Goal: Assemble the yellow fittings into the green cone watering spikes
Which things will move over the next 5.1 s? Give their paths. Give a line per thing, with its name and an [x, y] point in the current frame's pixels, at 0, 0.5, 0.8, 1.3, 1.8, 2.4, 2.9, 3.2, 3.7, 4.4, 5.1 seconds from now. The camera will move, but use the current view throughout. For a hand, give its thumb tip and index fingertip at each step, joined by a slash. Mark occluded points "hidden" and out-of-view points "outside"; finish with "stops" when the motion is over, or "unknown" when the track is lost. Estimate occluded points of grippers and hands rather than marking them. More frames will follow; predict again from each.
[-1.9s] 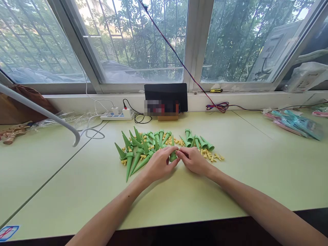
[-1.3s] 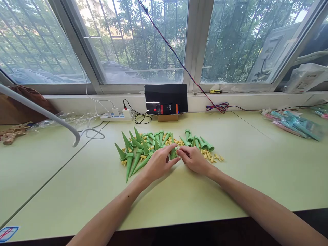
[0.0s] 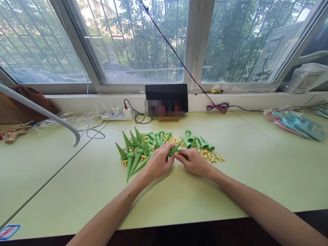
green cone watering spike: [175, 148] [166, 142] [170, 142] [177, 153] [208, 130] [206, 130] [204, 133] stops
left hand: [173, 156]/[177, 148] [166, 149]/[168, 144] [172, 150]/[170, 146] [180, 160]/[179, 154] [177, 156]/[179, 153] [177, 157]/[176, 161] [177, 158]/[176, 162] [177, 158]/[176, 163] [177, 159]/[176, 164] [176, 159]/[175, 164] [176, 160]/[173, 167]
right hand: [176, 155]/[184, 163] [176, 153]/[184, 162] [176, 152]/[183, 161] [180, 146]/[187, 154] [211, 130]/[208, 132] [204, 127]/[204, 132] [201, 129]/[201, 133] [199, 130]/[199, 134] [201, 127]/[201, 135] [194, 132]/[195, 139] [180, 152]/[174, 149]

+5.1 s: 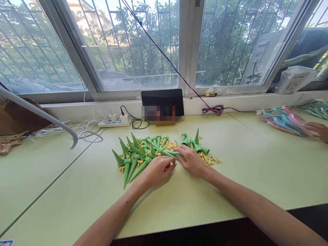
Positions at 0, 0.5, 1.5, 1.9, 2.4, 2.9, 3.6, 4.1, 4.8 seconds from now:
green cone watering spike: [174, 154] [178, 157] [177, 154] [175, 154] [172, 155] [173, 156] [172, 157] [165, 151] [164, 150]
left hand: [174, 164]/[172, 171] [175, 165]/[172, 171] [175, 159]/[176, 158] [173, 156]/[173, 158] [175, 155]/[171, 161] [176, 156]/[172, 162] [177, 155]/[174, 161] [167, 147]/[164, 149] [168, 148]/[163, 147]
right hand: [178, 156]/[172, 153] [179, 159]/[175, 157] [176, 159]/[171, 153] [175, 161]/[169, 150] [172, 167]/[169, 154] [172, 169]/[170, 155] [171, 171]/[170, 152] [178, 162]/[172, 149] [178, 161]/[174, 148]

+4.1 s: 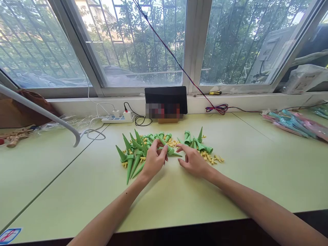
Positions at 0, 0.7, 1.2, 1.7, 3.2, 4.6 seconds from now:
green cone watering spike: [168, 148] [167, 147] [170, 150] stops
left hand: [169, 145]/[166, 146] [170, 145]/[166, 144] [172, 148]/[168, 144] [175, 154]/[173, 149] [176, 156]/[175, 152] [172, 152]/[173, 151]
right hand: [180, 160]/[174, 147] [180, 159]/[176, 146] [183, 157]/[176, 156] [183, 158]/[175, 157] [185, 160]/[179, 160] [177, 158]/[176, 155]

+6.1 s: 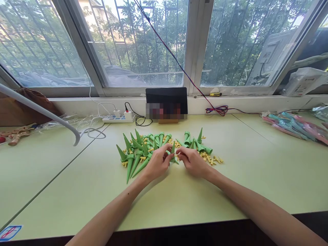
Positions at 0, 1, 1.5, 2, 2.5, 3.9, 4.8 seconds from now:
left hand: [174, 154]/[174, 153] [175, 155]/[173, 156] [174, 152]/[172, 152] [175, 153]/[173, 154] [176, 154]/[172, 157] [177, 159]/[177, 149] [177, 161]/[178, 147]

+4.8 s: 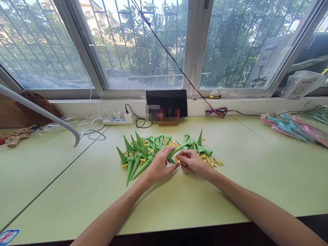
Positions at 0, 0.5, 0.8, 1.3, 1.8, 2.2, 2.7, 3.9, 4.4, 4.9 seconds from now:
left hand: [178, 162]/[178, 149] [176, 164]/[177, 152] [175, 165]/[178, 153] [175, 163]/[177, 153] [176, 164]/[179, 154] [177, 164]/[178, 154] [176, 164]/[178, 155] [174, 152]/[176, 151] [174, 153]/[175, 157] [174, 153]/[174, 157]

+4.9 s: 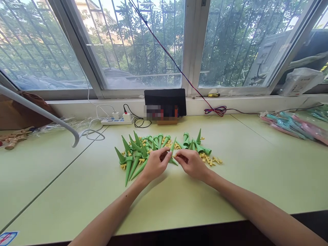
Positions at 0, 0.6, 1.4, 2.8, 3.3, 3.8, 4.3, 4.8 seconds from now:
right hand: [175, 157]/[177, 163] [175, 154]/[180, 162] [174, 156]/[177, 166] [175, 156]/[179, 164] [174, 157]/[179, 165] [175, 162]/[183, 170] [173, 162]/[182, 169] [175, 154]/[180, 162]

